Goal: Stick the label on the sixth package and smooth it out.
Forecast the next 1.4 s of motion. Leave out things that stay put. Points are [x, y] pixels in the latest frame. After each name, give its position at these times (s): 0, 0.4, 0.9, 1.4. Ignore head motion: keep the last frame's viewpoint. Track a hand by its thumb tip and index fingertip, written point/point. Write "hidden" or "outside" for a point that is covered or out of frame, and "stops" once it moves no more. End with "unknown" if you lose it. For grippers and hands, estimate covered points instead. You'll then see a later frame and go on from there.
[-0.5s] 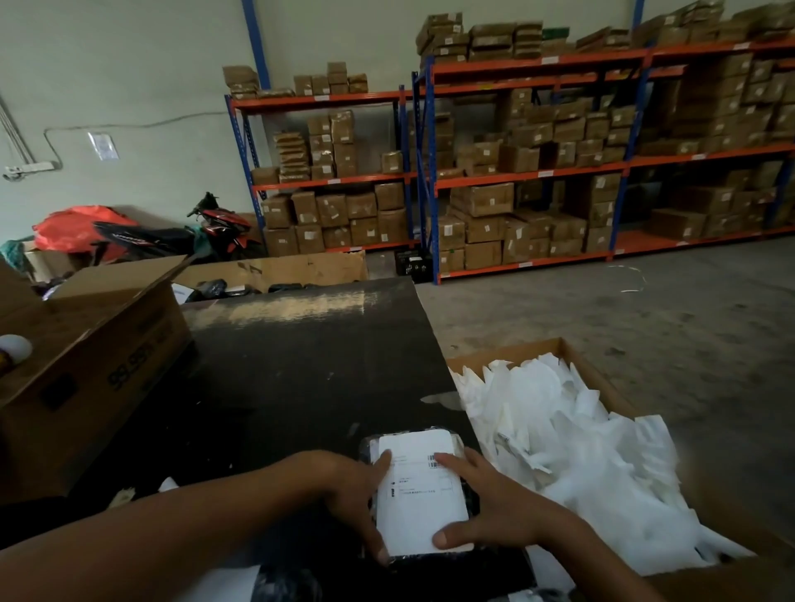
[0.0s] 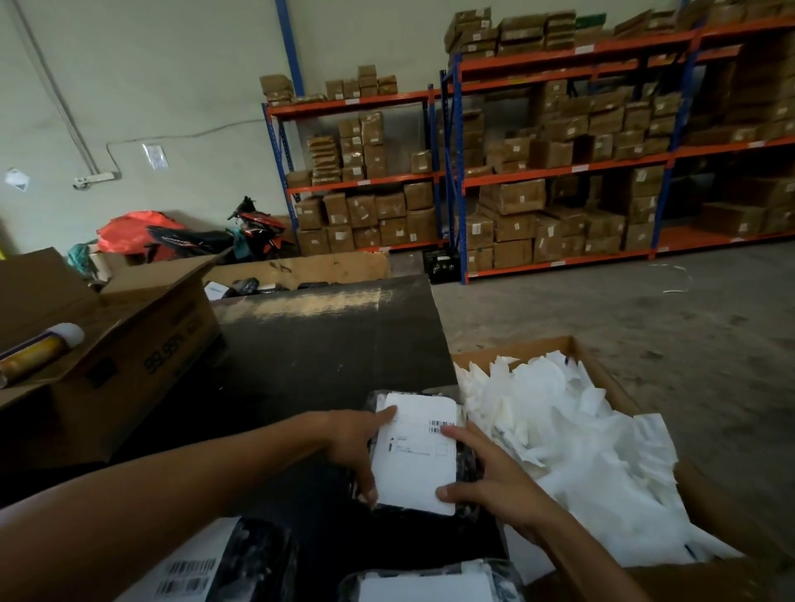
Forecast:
black wrapped package with white label: [416, 453] [425, 400] outside outside
left hand: [381, 487]/[392, 398] [388, 451]/[388, 324] outside/[327, 543] outside
right hand: [436, 488]/[436, 424] [458, 453]/[457, 357] outside outside

